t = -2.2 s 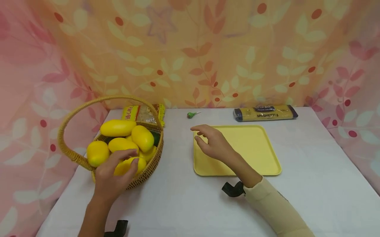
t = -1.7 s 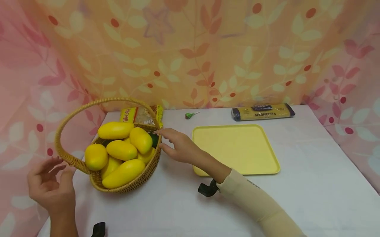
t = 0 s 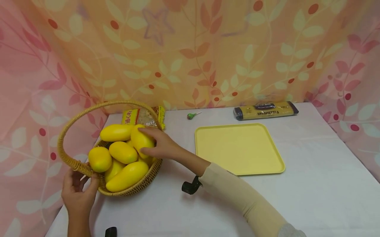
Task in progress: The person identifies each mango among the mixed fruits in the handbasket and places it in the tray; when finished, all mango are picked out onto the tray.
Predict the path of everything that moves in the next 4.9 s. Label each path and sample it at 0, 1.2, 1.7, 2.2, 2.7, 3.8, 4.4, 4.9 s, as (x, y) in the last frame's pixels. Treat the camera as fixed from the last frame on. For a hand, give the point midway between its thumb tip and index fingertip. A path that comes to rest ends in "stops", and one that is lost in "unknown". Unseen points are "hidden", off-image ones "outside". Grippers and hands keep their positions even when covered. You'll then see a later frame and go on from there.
yellow mango: (142, 141) (167, 139) (187, 133) (198, 133) (202, 135) stops
right hand: (138, 140) (167, 138) (186, 130) (197, 128) (202, 131) (117, 158) (83, 164) (89, 165)

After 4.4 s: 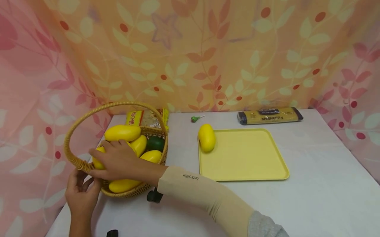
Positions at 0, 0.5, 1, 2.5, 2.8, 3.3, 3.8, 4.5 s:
yellow mango: (99, 158) (102, 159) (107, 155) (154, 154) (172, 147) (211, 127) (224, 129) (223, 137)
right hand: (87, 164) (93, 165) (103, 157) (159, 160) (178, 153) (215, 131) (228, 130) (227, 134)

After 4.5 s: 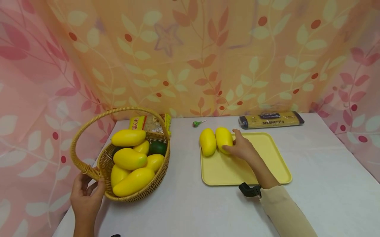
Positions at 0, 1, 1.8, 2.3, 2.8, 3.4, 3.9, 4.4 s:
right hand: (228, 138) (229, 138) (227, 138) (195, 135) (142, 143) (127, 130) (129, 135) (135, 136)

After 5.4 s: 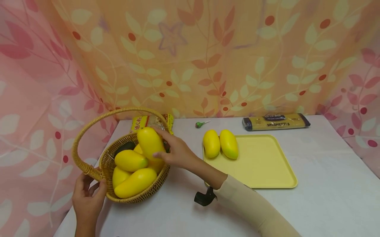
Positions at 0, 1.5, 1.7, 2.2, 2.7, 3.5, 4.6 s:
yellow mango: (151, 144) (206, 140) (214, 139) (237, 137) (248, 143) stops
right hand: (151, 141) (207, 140) (217, 137) (241, 133) (250, 138) (249, 138) (203, 138)

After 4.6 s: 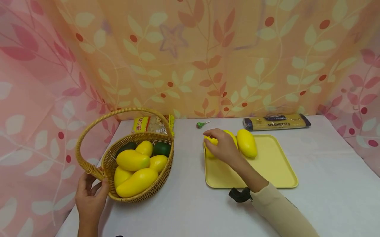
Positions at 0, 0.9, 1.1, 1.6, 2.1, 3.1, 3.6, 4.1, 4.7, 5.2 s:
yellow mango: (133, 161) (130, 160) (130, 161) (130, 159) (137, 154) (151, 149) (168, 150) (198, 147) (236, 139) (263, 132)
right hand: (204, 138) (125, 153) (124, 156) (126, 156) (135, 149) (148, 143) (167, 144) (199, 141) (239, 133) (267, 125)

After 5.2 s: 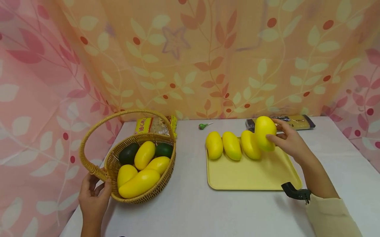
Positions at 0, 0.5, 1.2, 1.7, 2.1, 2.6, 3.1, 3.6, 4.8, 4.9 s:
yellow mango: (265, 134) (271, 142) stops
long yellow mango: (140, 184) (140, 184) (140, 184) (140, 184) (140, 184) (140, 184) (140, 183) (144, 177) (154, 164) (158, 163)
right hand: (270, 127) (274, 134) (273, 136) (273, 135) (257, 131) (208, 141) (144, 175) (140, 170) (151, 155) (153, 153)

